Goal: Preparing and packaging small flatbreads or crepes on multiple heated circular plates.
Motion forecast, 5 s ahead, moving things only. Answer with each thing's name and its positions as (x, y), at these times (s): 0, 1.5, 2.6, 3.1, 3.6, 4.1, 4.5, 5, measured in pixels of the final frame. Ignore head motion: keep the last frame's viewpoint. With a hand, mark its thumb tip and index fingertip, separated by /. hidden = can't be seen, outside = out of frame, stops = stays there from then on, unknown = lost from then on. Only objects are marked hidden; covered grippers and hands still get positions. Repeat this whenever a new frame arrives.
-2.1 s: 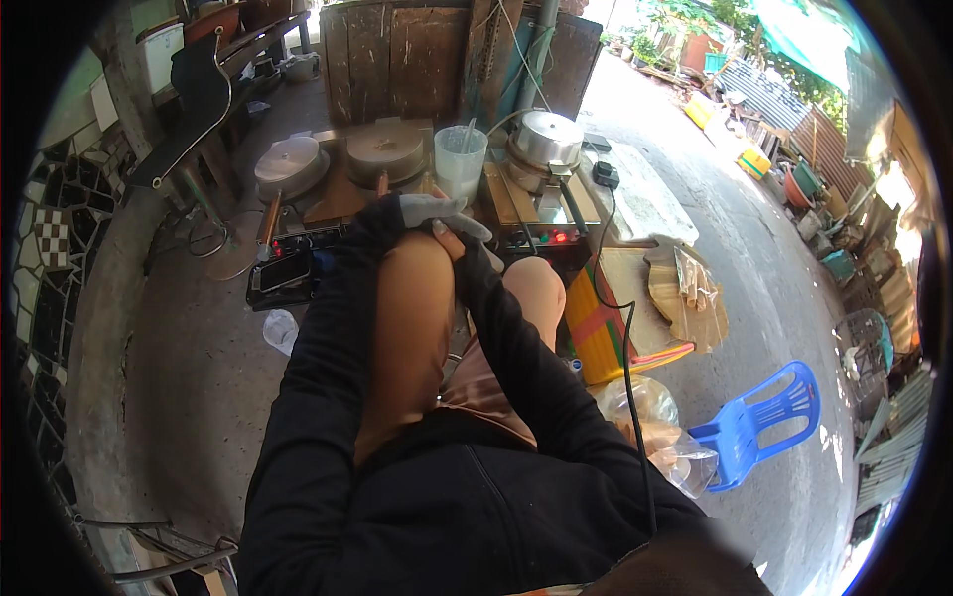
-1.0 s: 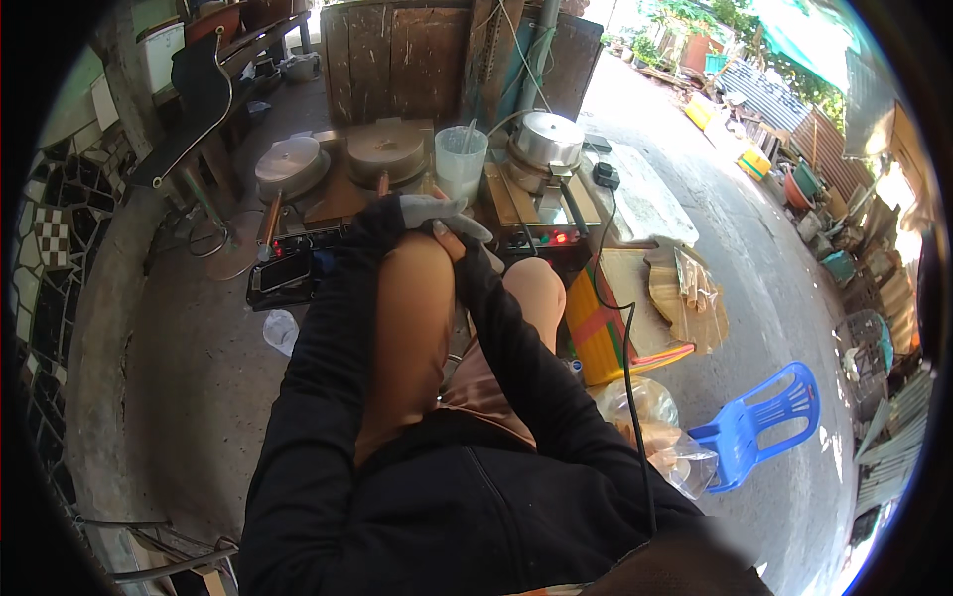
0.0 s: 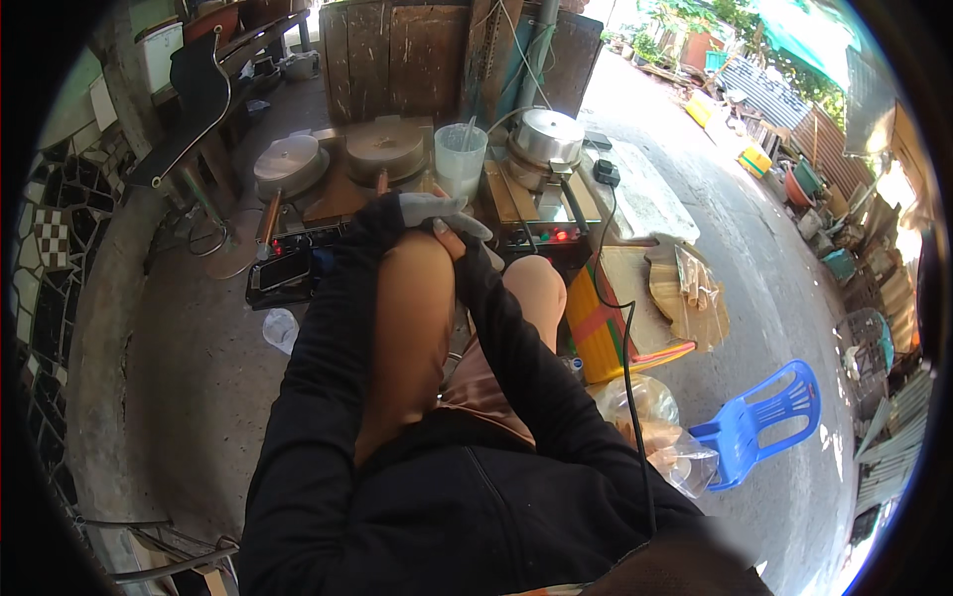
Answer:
left hand: (446, 204)/(452, 199) (450, 205)/(462, 217) (439, 207)/(442, 201) (434, 209)/(430, 197) (431, 214)/(418, 196) (417, 200)/(442, 196) (434, 202)/(450, 202) (412, 187)/(429, 192)

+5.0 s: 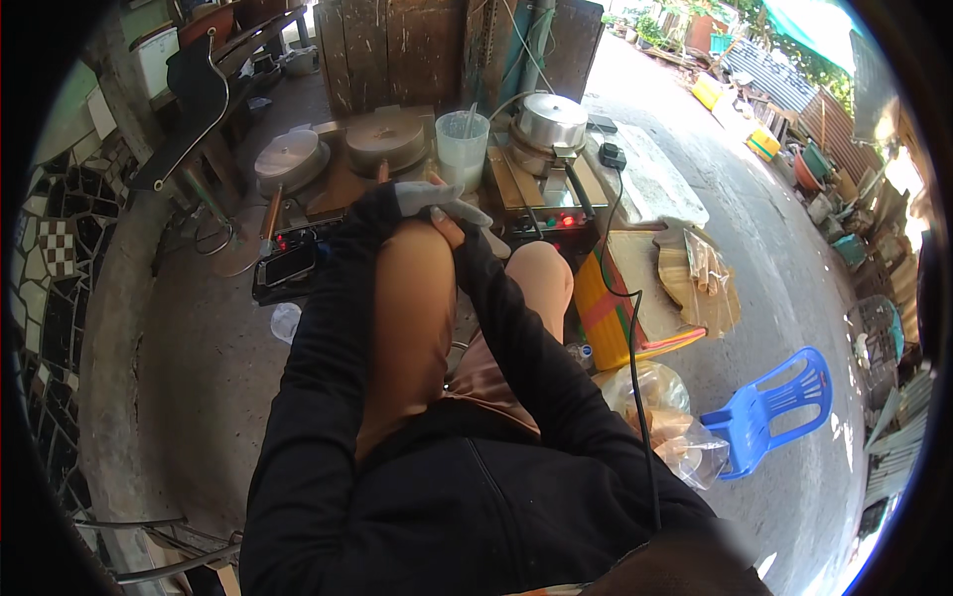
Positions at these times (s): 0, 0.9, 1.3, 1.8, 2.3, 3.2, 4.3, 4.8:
left hand: (415, 176)/(433, 180) (420, 172)/(438, 176) (424, 174)/(441, 178) (434, 175)/(450, 178) (438, 179)/(455, 182) (446, 194)/(463, 192) (459, 198)/(475, 198) (457, 199)/(474, 200)

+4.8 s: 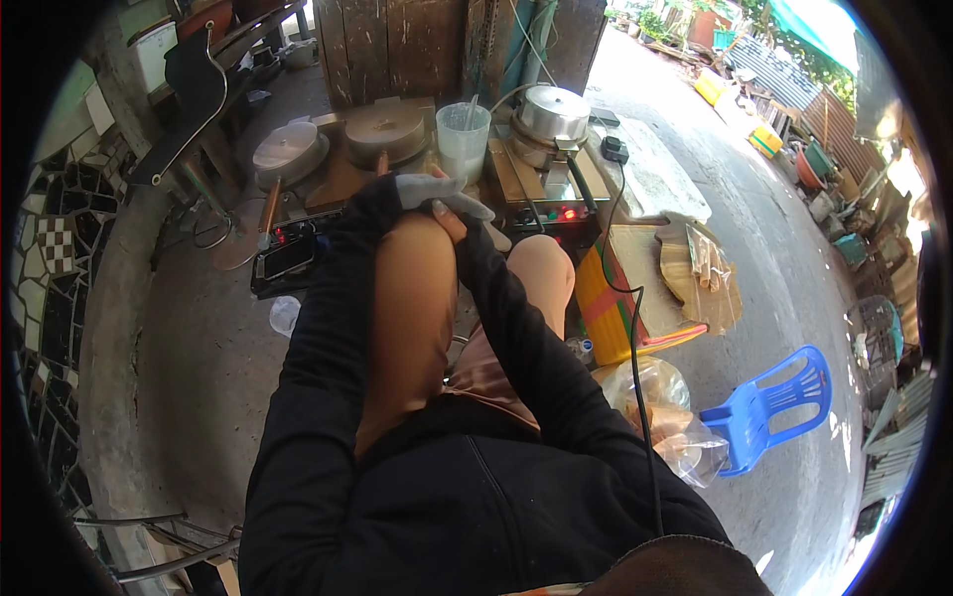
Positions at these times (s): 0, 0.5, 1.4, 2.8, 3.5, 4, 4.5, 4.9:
left hand: (456, 191)/(473, 193) (456, 190)/(474, 195) (460, 188)/(478, 199) stops

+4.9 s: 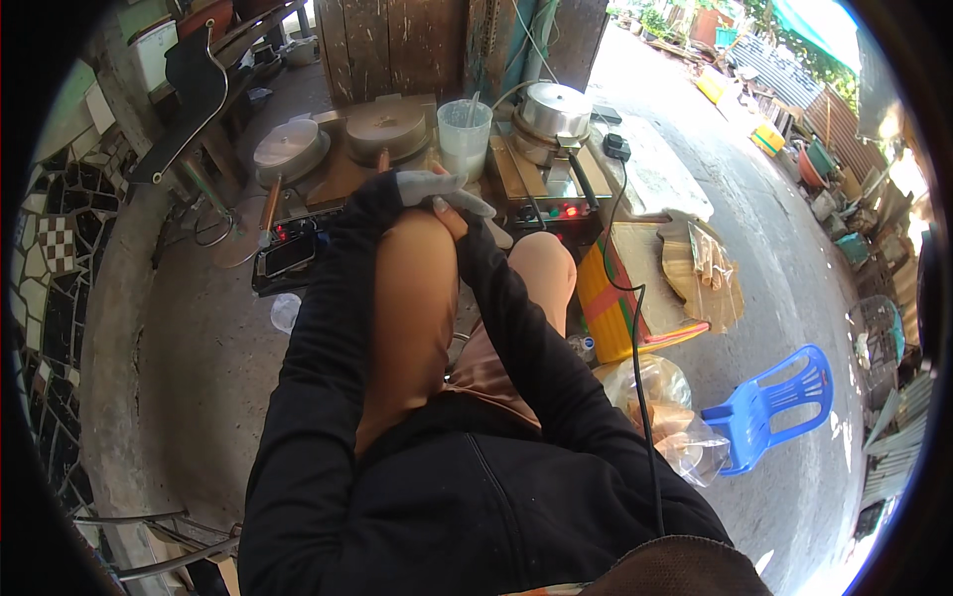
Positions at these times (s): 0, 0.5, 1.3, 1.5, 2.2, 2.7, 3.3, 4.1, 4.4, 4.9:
left hand: (455, 175)/(478, 201) (457, 168)/(481, 194) (452, 166)/(479, 192) (448, 166)/(477, 192) (439, 166)/(470, 191) (442, 162)/(473, 186) (438, 155)/(471, 178) (435, 155)/(469, 175) (434, 152)/(469, 170) (428, 146)/(463, 161)

